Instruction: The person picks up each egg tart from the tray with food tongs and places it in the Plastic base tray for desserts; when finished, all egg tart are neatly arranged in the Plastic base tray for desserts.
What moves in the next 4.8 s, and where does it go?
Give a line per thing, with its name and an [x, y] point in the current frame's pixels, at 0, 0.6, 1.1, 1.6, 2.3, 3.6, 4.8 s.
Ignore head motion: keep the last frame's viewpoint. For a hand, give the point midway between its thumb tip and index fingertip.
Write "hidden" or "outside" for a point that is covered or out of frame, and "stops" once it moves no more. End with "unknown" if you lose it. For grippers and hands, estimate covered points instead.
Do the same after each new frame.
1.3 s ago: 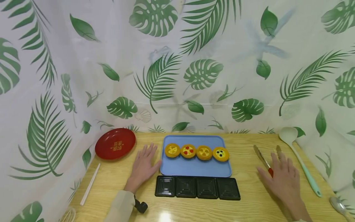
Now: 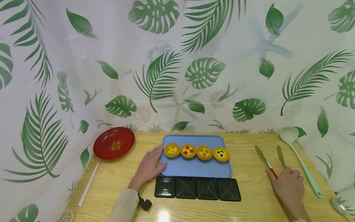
metal tongs with red grips: [277, 167] [276, 166] [268, 163] [246, 166] [242, 169] [245, 168] [212, 179]
egg tart with blueberries: [221, 154] [221, 154] [221, 154] [221, 154] [221, 154] [223, 151] [188, 167]
right hand: [274, 168] [274, 164] [262, 164] [247, 165] [242, 168] [244, 166] [214, 174]

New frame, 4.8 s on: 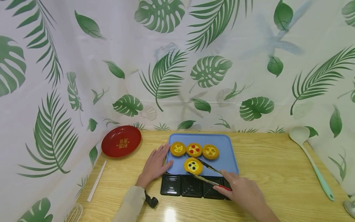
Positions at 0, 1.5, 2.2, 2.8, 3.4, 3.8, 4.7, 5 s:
metal tongs with red grips: [217, 178] [197, 190] [204, 181] [225, 164] [231, 165] stops
egg tart with blueberries: [194, 166] [171, 183] stops
right hand: [219, 174] [199, 185] [207, 176] [226, 161] [231, 161] stops

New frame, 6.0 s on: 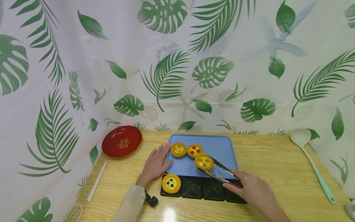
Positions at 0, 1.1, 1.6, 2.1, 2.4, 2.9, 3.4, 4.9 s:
metal tongs with red grips: [227, 177] [218, 196] [217, 195] [219, 184] [221, 172] [219, 162] [215, 160] [225, 167]
egg tart with orange fruit pieces: [204, 162] [192, 184] stops
egg tart with strawberries: [195, 150] [195, 150] [195, 150] [195, 150] [195, 150] [195, 150] [195, 150] [204, 156]
right hand: [228, 173] [219, 190] [218, 189] [221, 179] [222, 168] [220, 160] [216, 157] [226, 165]

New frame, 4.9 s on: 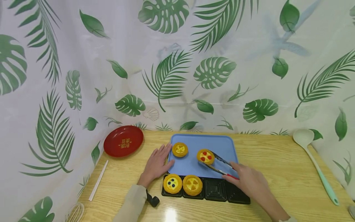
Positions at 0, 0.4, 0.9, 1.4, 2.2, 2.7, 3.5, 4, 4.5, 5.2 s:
metal tongs with red grips: [227, 169] [236, 183] [242, 201] [242, 208] [241, 206] [238, 200] [230, 176] [213, 159] [203, 156] [203, 155]
egg tart with strawberries: [206, 157] [213, 167] [216, 183] [215, 187] stops
right hand: [228, 167] [235, 178] [241, 196] [240, 199] [237, 198] [236, 195] [232, 177] [214, 158] [207, 156] [207, 156]

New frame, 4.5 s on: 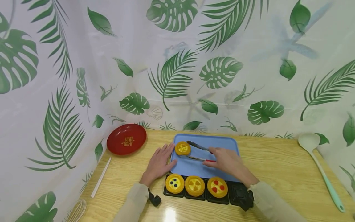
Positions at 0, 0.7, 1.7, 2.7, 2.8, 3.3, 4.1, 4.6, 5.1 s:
metal tongs with red grips: [206, 155] [207, 155] [253, 175] [275, 219] [275, 220] [271, 219] [286, 186] [289, 171] [294, 166]
egg tart with yellow-green fruit pieces: [183, 149] [184, 147] [224, 157] [244, 191] stops
right hand: [210, 156] [210, 156] [251, 171] [272, 214] [271, 213] [268, 215] [282, 189] [284, 173] [288, 165]

